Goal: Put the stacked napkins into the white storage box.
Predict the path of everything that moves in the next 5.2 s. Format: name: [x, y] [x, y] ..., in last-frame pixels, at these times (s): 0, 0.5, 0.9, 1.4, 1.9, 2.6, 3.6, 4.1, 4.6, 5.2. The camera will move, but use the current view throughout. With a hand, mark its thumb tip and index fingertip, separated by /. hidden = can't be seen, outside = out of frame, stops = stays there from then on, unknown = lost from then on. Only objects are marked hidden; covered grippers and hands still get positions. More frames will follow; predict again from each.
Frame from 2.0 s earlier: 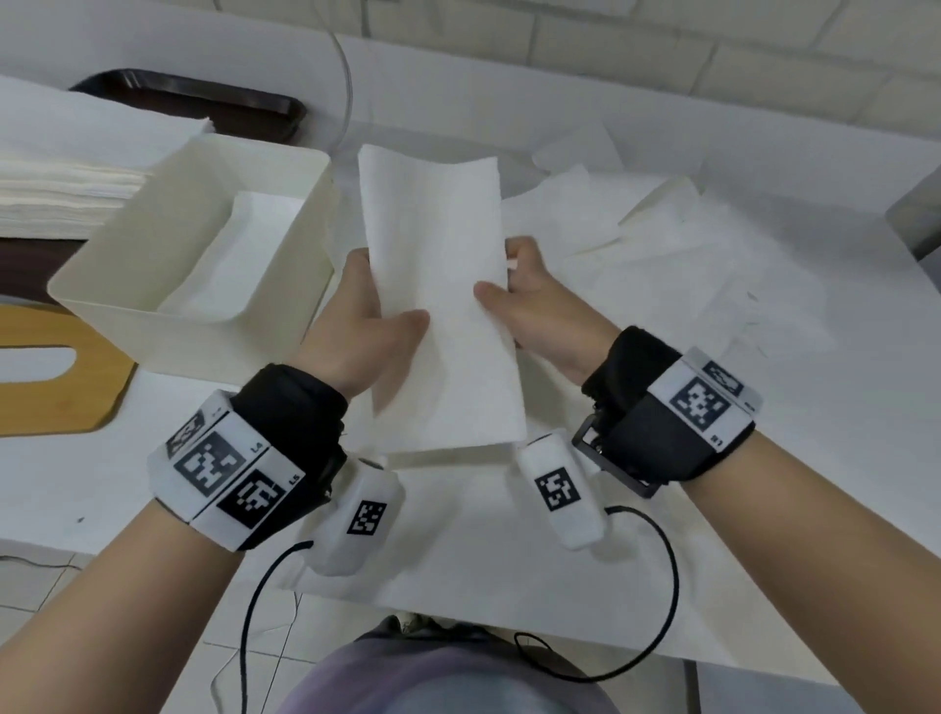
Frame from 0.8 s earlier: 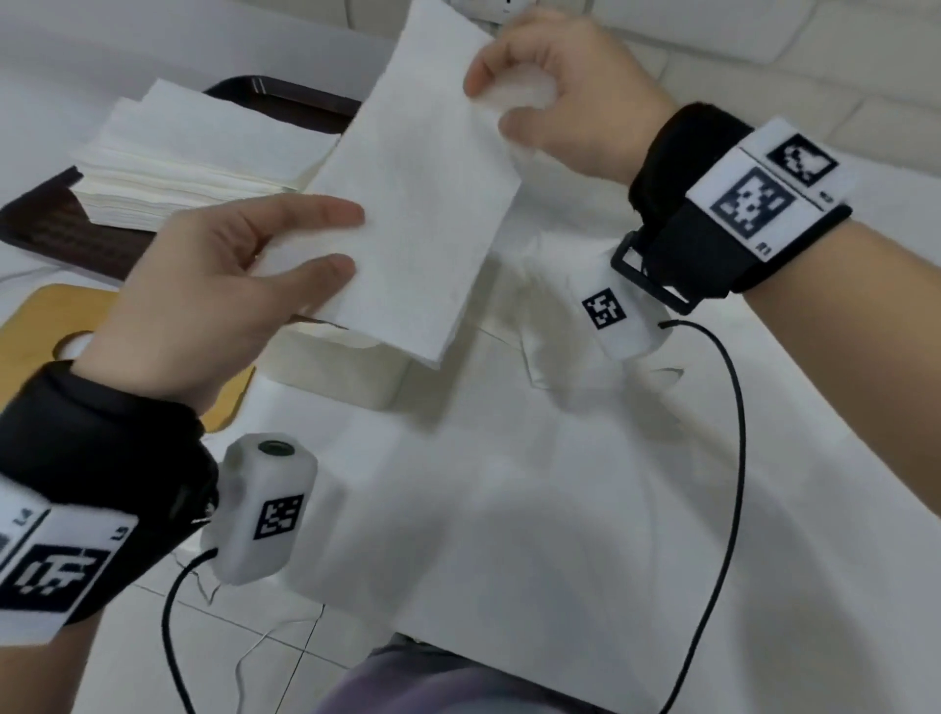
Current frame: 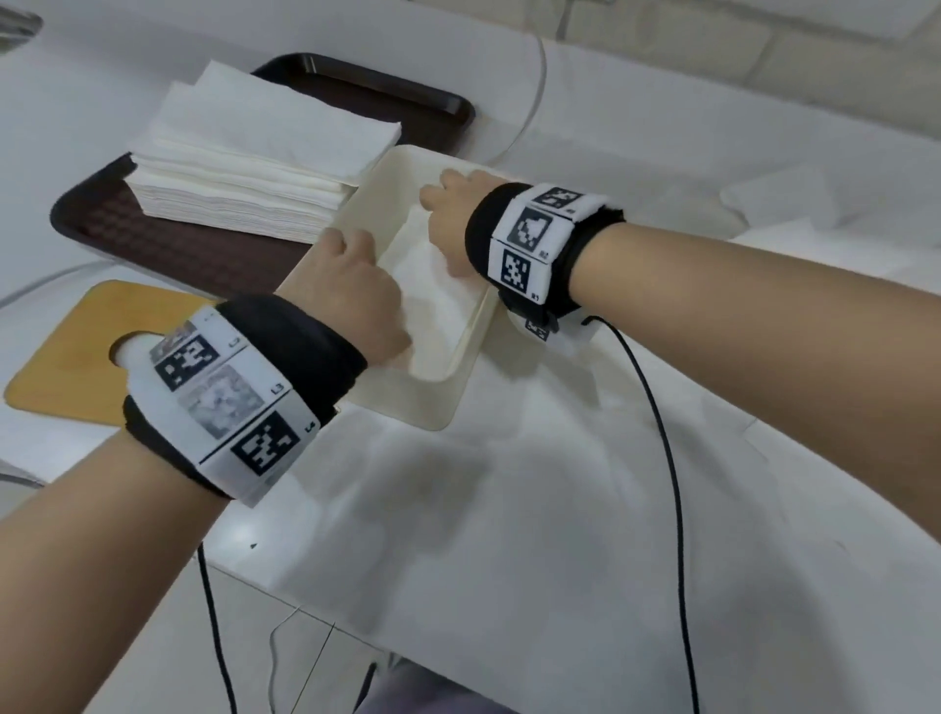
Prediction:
stack of white napkins: [429, 287] [410, 286] [426, 295] stops
stack of white napkins: hidden hidden hidden [655, 330] [664, 356] [842, 301] [799, 320] [655, 337] [609, 331] [617, 314]
white paper napkin: hidden hidden hidden hidden hidden hidden hidden hidden [697, 330] outside
left hand: [410, 322]/[397, 301] [455, 340]/[414, 361] [433, 350]/[426, 351] [586, 325]/[610, 331] [654, 404]/[644, 335] [844, 290]/[859, 304] [865, 273]/[919, 340] [666, 369]/[665, 366] [614, 338]/[615, 323] [611, 333]/[617, 302]
right hand: [447, 262]/[457, 244] [434, 317]/[407, 239] [423, 257]/[422, 228] [652, 416]/[625, 367] [699, 370]/[715, 385] outside [903, 291]/[926, 263] [758, 344]/[723, 293] [682, 366]/[647, 342] outside

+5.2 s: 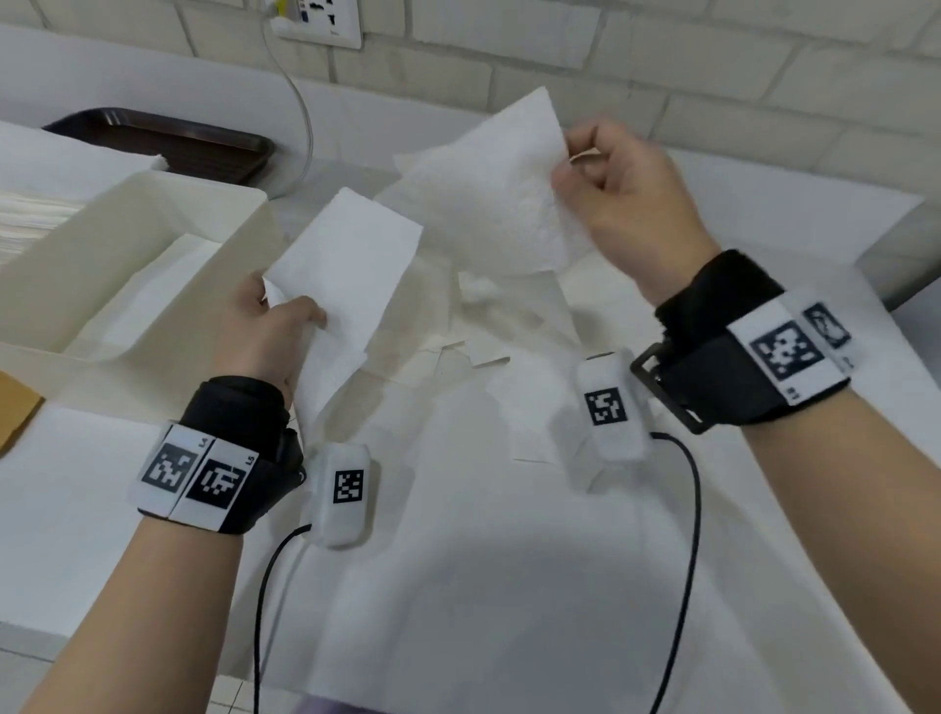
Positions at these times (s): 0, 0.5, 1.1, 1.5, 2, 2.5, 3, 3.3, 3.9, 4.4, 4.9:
stack of white napkins: [338, 294] [406, 272] [433, 289] [457, 340] [470, 369] [385, 323] [400, 250] [481, 329] [484, 298] [412, 338] [393, 348]
white paper napkin: [493, 191] [500, 287] [565, 250] [507, 356] [479, 382] hidden hidden hidden hidden hidden hidden
white paper napkin: hidden [536, 423] [561, 575] [561, 575] [561, 575] [556, 538] [592, 301] [535, 358] hidden hidden hidden
left hand: [323, 309]/[310, 278] [393, 287]/[403, 273] [403, 257]/[420, 237] [461, 282]/[480, 270] [454, 326]/[456, 309] [335, 287]/[361, 275] [400, 239]/[430, 232] [466, 252]/[489, 259] [441, 246]/[482, 247] [395, 293]/[385, 261] [359, 308]/[369, 278]
right hand: [551, 166]/[545, 163] [605, 161]/[598, 175] [593, 169]/[582, 154] [560, 248]/[576, 260] [525, 289]/[540, 263] [537, 437]/[527, 390] [600, 187]/[580, 176] [540, 249]/[531, 271] [543, 221]/[549, 209] [571, 262]/[546, 215] [581, 238]/[548, 220]

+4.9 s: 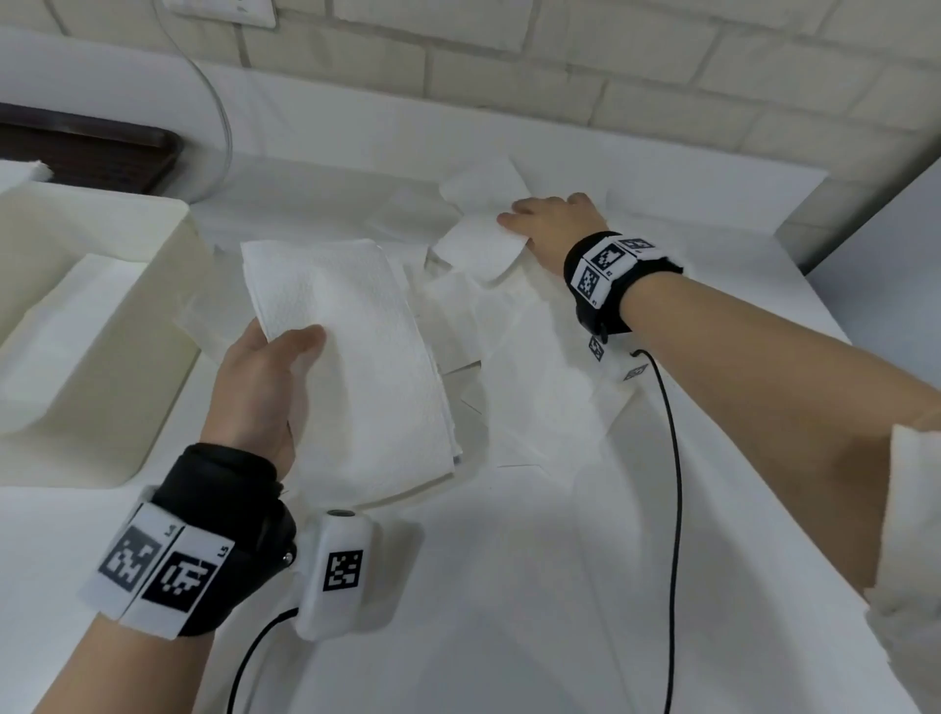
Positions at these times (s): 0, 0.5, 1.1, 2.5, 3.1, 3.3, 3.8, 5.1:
stack of white napkins: [360, 368] [387, 321] [473, 404] [461, 364] [456, 369] [464, 368] [440, 355] [384, 408]
white paper napkin: [485, 247] [476, 211] [451, 381] hidden hidden hidden hidden hidden
left hand: [319, 330]/[327, 298] [342, 284]/[350, 246] [447, 347]/[433, 320] [408, 356]/[382, 305] [405, 355]/[386, 306] [403, 355]/[393, 310] [401, 353]/[389, 302] [342, 320]/[347, 328]
right hand: [537, 231]/[501, 213] [520, 160]/[493, 159] [465, 360]/[487, 317] [465, 339]/[481, 318] [465, 344]/[485, 309] [488, 312]/[514, 213] [458, 343]/[460, 316] [429, 366]/[411, 340]

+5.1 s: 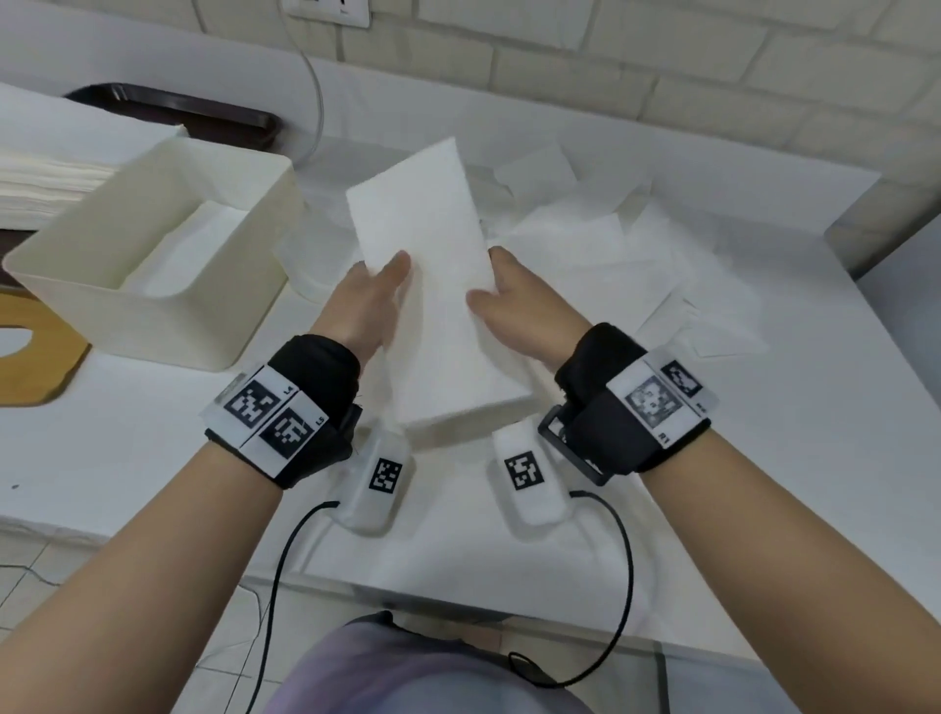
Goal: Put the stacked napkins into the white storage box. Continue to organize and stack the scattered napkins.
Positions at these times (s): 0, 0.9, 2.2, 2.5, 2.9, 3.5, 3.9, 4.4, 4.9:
stack of white napkins: [438, 287] [399, 246] [129, 129] [140, 154] [197, 235] [191, 233] [181, 243] stops
stack of white napkins: hidden hidden hidden hidden hidden hidden [323, 259] [321, 263] [353, 224]
left hand: [406, 249]/[407, 263] [370, 288]/[366, 252] [100, 199]/[79, 127] [109, 217]/[100, 155] [155, 306]/[158, 263] [217, 283]/[204, 306] [195, 164]/[213, 205] [324, 299]/[318, 327] [371, 260]/[309, 205]
right hand: [474, 288]/[461, 270] [452, 192]/[423, 134] [258, 74]/[198, 10] [237, 97]/[189, 67] [251, 180]/[226, 172] [210, 180]/[192, 192] [332, 266]/[337, 217] [322, 289]/[326, 235] [367, 208]/[364, 220]

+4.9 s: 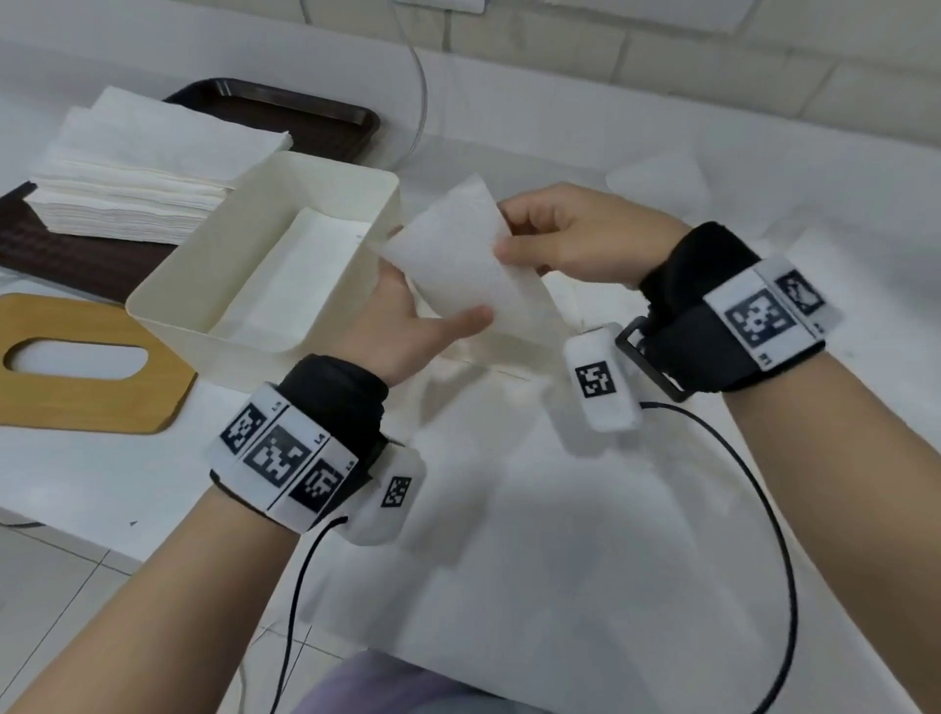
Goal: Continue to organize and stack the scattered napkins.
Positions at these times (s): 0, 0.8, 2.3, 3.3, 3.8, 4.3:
stack of white napkins: [473, 265] [389, 457] [508, 297] [544, 242] [604, 312] [532, 338]
white paper napkin: hidden [432, 305] [813, 35] [882, 169] [602, 313] hidden
left hand: [492, 309]/[421, 235] [365, 407]/[389, 377] [457, 249]/[495, 160] [480, 175]/[501, 225] [565, 228]/[592, 246] [505, 317]/[511, 290]
right hand: [493, 249]/[484, 258] [411, 305]/[426, 249] outside outside [662, 226]/[635, 238] [556, 249]/[553, 221]

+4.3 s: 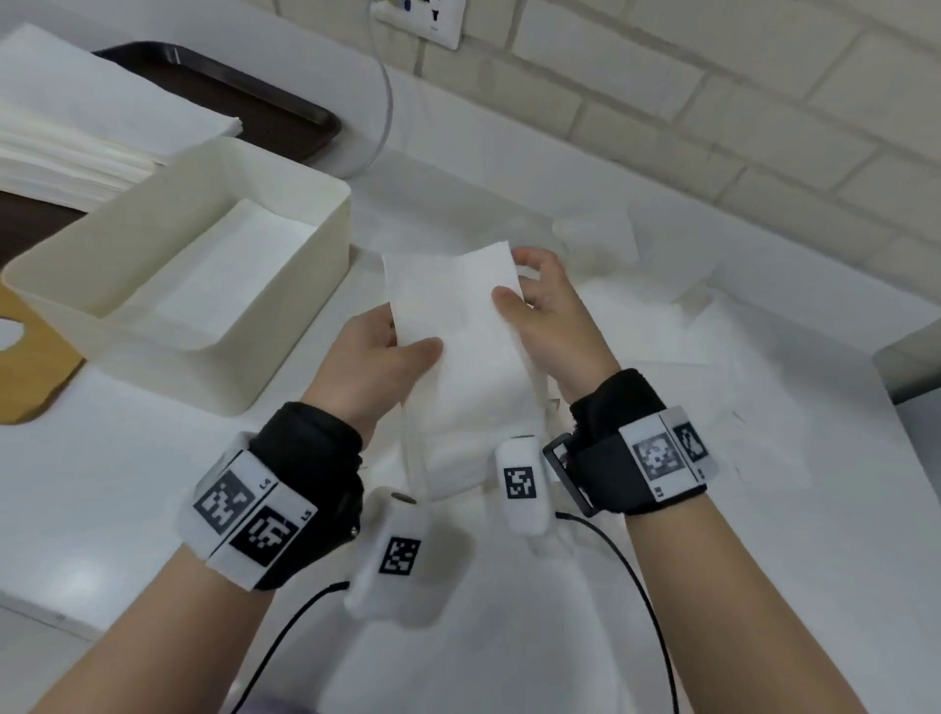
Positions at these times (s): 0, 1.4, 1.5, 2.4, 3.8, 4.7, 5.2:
stack of white napkins: [463, 368] [390, 354] [398, 339] [486, 331] [464, 328] [464, 357] [419, 382]
white paper napkin: hidden [561, 235] [605, 280] [493, 332] hidden hidden hidden
left hand: [439, 345]/[448, 318] [337, 320]/[366, 295] [343, 305]/[371, 286] [470, 304]/[461, 243] [434, 307]/[429, 280] [390, 296]/[347, 165] [388, 364]/[407, 351]
right hand: [496, 286]/[497, 259] [608, 175]/[586, 175] [611, 254]/[605, 256] [523, 271]/[594, 227] [474, 351]/[505, 324] [507, 337]/[497, 310] [484, 402]/[457, 359]

